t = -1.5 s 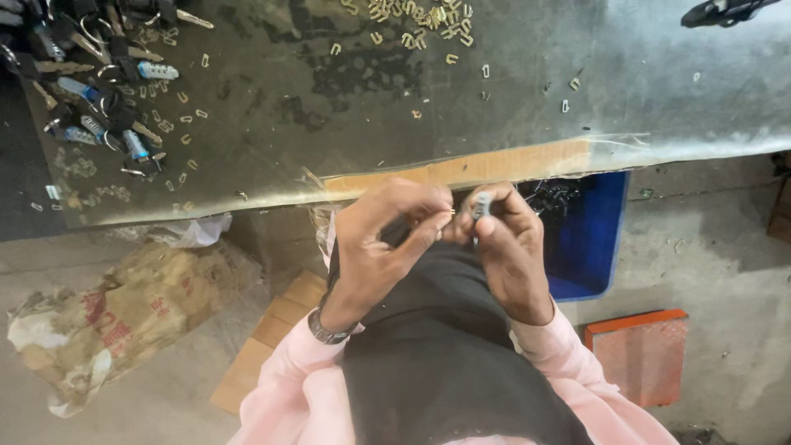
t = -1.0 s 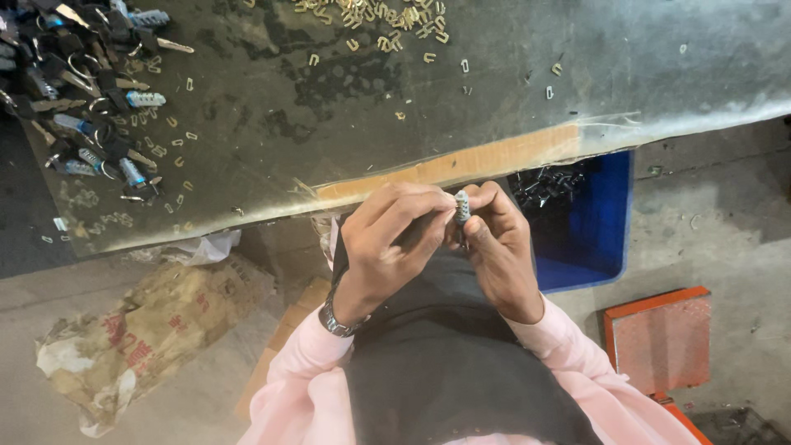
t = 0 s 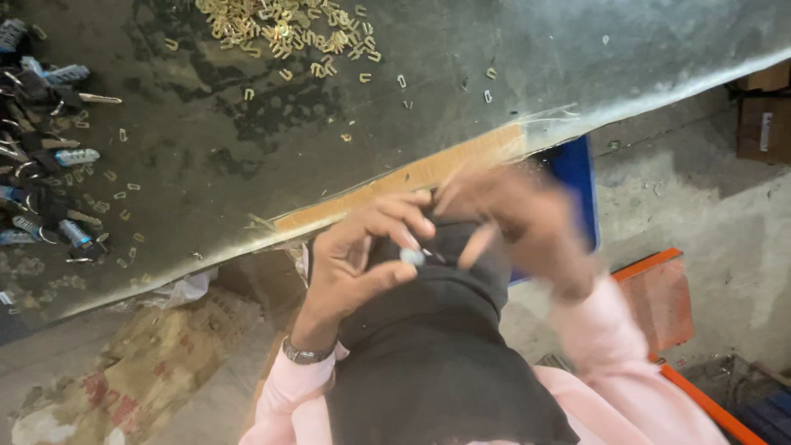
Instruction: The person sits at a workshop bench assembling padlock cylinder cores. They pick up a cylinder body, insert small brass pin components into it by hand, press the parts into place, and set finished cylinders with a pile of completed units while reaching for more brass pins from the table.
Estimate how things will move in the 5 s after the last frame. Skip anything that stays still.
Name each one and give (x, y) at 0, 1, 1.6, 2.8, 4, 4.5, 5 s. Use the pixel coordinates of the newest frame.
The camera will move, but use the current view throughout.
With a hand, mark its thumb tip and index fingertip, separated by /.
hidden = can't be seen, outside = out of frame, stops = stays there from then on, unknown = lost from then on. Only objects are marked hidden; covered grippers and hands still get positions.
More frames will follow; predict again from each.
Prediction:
silver and blue lock cylinder with keys: (413, 257) (383, 218) (325, 145) (324, 150) (324, 150) (324, 150) (358, 201)
black tubular lock housing: hidden hidden (510, 117) (431, 226) (419, 227) (385, 139) (385, 139)
left hand: (410, 266)/(405, 239) (389, 225)/(388, 212) (334, 147)/(323, 133) (395, 248)/(382, 220) (426, 238)/(415, 211) (349, 162)/(318, 120) (344, 221)/(334, 215)
right hand: (464, 240)/(467, 210) outside (535, 118)/(526, 87) (455, 228)/(430, 198) (456, 236)/(436, 175) (461, 215)/(449, 198) (392, 225)/(373, 193)

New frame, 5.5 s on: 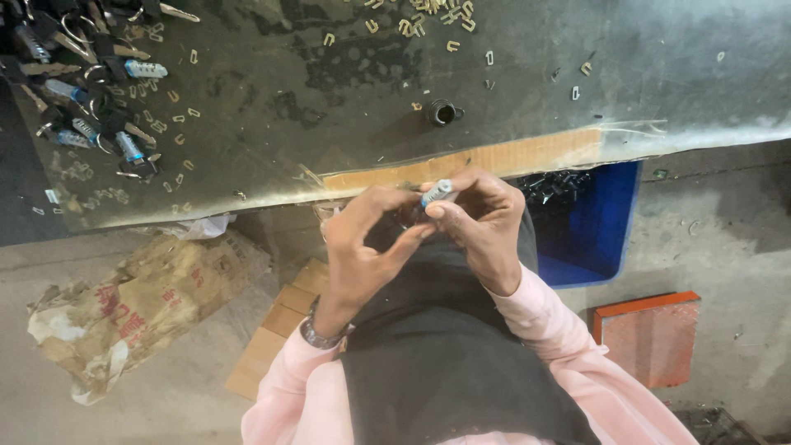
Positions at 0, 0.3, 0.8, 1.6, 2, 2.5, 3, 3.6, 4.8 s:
silver and blue lock cylinder with keys: (436, 193) (423, 188) (350, 216) (406, 199) (453, 195) (467, 193) (480, 261) (471, 234) (543, 250)
left hand: (425, 226)/(410, 199) (404, 208)/(412, 206) (345, 221)/(338, 206) (397, 216)/(383, 215) (370, 189)/(362, 182) (409, 207)/(403, 193) (331, 173)/(323, 158) (246, 154)/(230, 115) (516, 168)/(504, 95)
right hand: (431, 202)/(438, 191) (422, 205)/(425, 183) (446, 187)/(406, 152) (438, 203)/(402, 173) (464, 201)/(434, 199) (486, 187)/(464, 206) (475, 277)/(470, 256) (473, 243)/(457, 244) (551, 254)/(516, 259)

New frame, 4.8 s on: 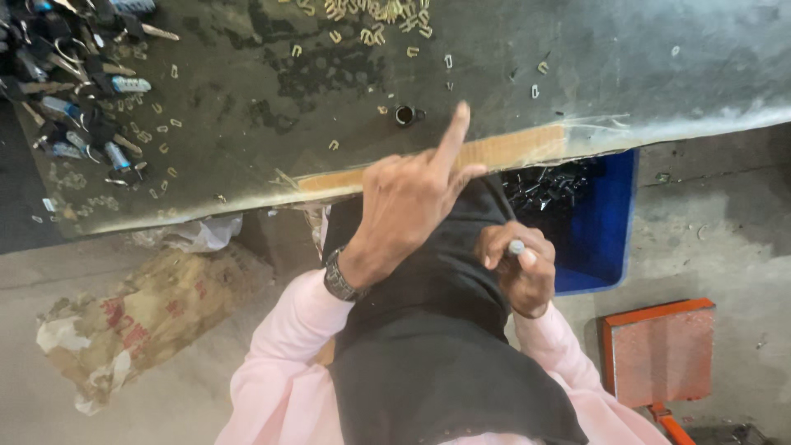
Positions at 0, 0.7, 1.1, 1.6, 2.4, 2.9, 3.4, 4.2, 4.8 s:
silver and blue lock cylinder with keys: (515, 248) (491, 238) (498, 221) (478, 215) (439, 202) (436, 202) (432, 209) (434, 208) (447, 208)
left hand: (486, 169)/(465, 98) (469, 171)/(455, 105) (449, 199)/(445, 142) (386, 191)/(357, 138) (373, 199)/(376, 182) (357, 182)/(354, 179) (383, 204)/(374, 180) (379, 195)/(371, 179) (413, 216)/(404, 207)
right hand: (526, 254)/(496, 260) (501, 240)/(474, 255) (511, 225)/(477, 230) (489, 218)/(459, 227) (434, 213)/(420, 189) (431, 213)/(417, 193) (429, 219)/(425, 192) (431, 218)/(435, 207) (452, 214)/(433, 205)

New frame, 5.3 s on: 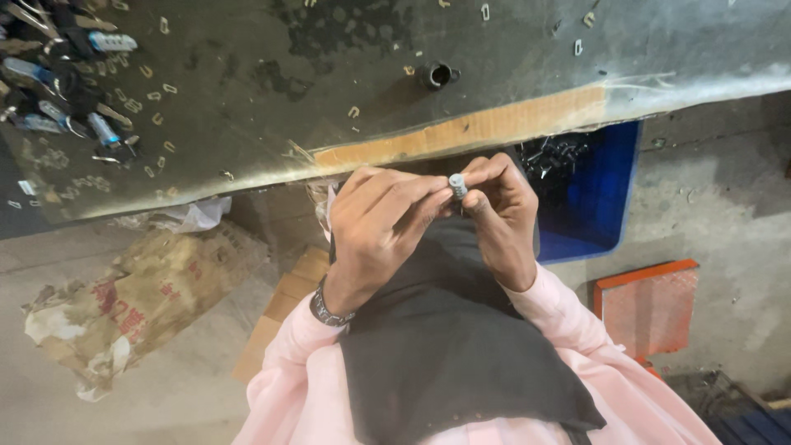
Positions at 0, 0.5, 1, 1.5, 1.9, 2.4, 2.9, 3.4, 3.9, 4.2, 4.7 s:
silver and blue lock cylinder with keys: (457, 187) (458, 188) (451, 207) (441, 201) (447, 193) (442, 194) (446, 192) (440, 196) (439, 195) (437, 194) (442, 199)
small U-shaped brass wafer: (353, 111) (353, 111) (353, 111) (353, 111) (353, 111) (382, 153) (412, 196) (421, 186) (426, 186) (426, 187) hidden
left hand: (447, 193)/(438, 183) (446, 194)/(435, 182) (448, 212)/(431, 201) (366, 161)/(331, 120) (410, 186)/(369, 127) (415, 165)/(397, 140) (409, 208)/(401, 195) (412, 201)/(406, 187) (417, 195)/(414, 179) (419, 195)/(414, 184) (431, 203)/(424, 174)
right hand: (466, 196)/(469, 185) (461, 199)/(476, 189) (456, 210)/(469, 204) (443, 208)/(453, 194) (452, 201)/(458, 190) (447, 203)/(453, 190) (452, 207)/(451, 191) (445, 207)/(450, 194) (443, 209)/(450, 193) (441, 209)/(447, 194) (445, 215)/(456, 202)

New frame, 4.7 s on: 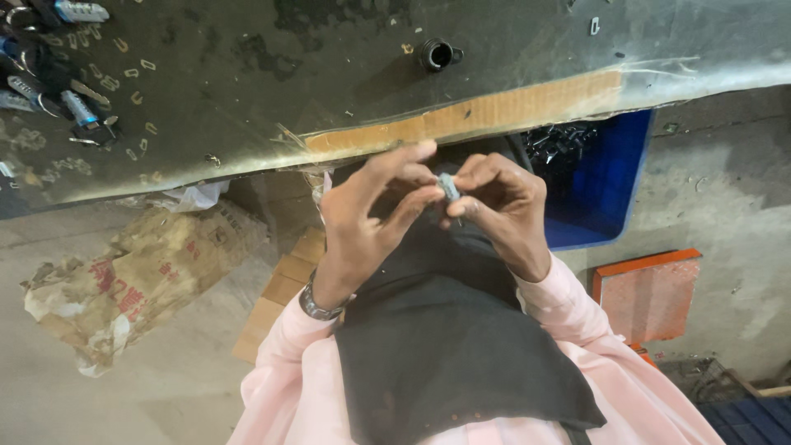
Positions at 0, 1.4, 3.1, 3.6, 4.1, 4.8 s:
black tubular lock housing: (439, 56) (476, 189) hidden hidden hidden hidden
silver and blue lock cylinder with keys: hidden hidden hidden outside (400, 187) (398, 203)
left hand: (435, 191)/(428, 161) (424, 197)/(415, 185) outside outside outside (303, 68)/(351, 52)
right hand: (450, 203)/(461, 189) (501, 174)/(473, 172) (440, 214)/(425, 188) (368, 192)/(371, 114) (370, 203)/(360, 200) (403, 217)/(380, 214)

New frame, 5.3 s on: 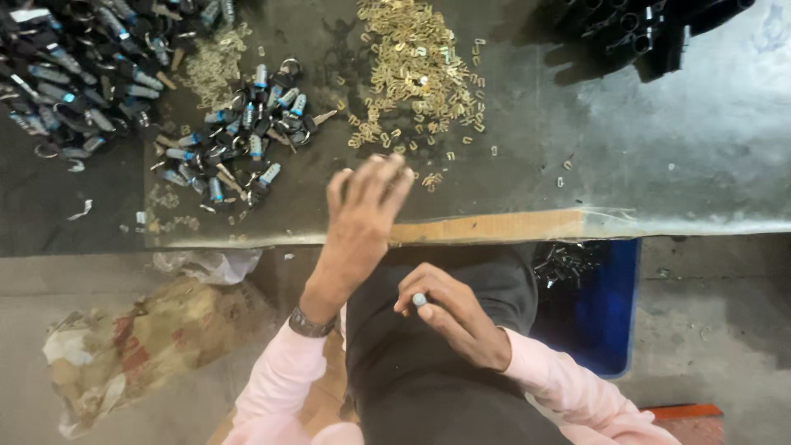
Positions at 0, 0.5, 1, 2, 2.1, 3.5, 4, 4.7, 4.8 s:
silver and blue lock cylinder with keys: (419, 300) (421, 303) (415, 301) (425, 303) (431, 303) (430, 302) (436, 298) stops
left hand: (385, 208)/(408, 167) (448, 245)/(447, 193) (448, 206)/(451, 191) (463, 182)/(467, 168) (466, 185)/(468, 177) (444, 211)/(445, 201) (433, 230)/(438, 200) (425, 220)/(424, 216) (424, 221)/(424, 217)
right hand: (423, 308)/(406, 308) (419, 313)/(403, 291) (415, 309)/(396, 290) (420, 313)/(405, 290) (428, 313)/(412, 291) (427, 313)/(413, 288) (425, 309)/(418, 281) stops

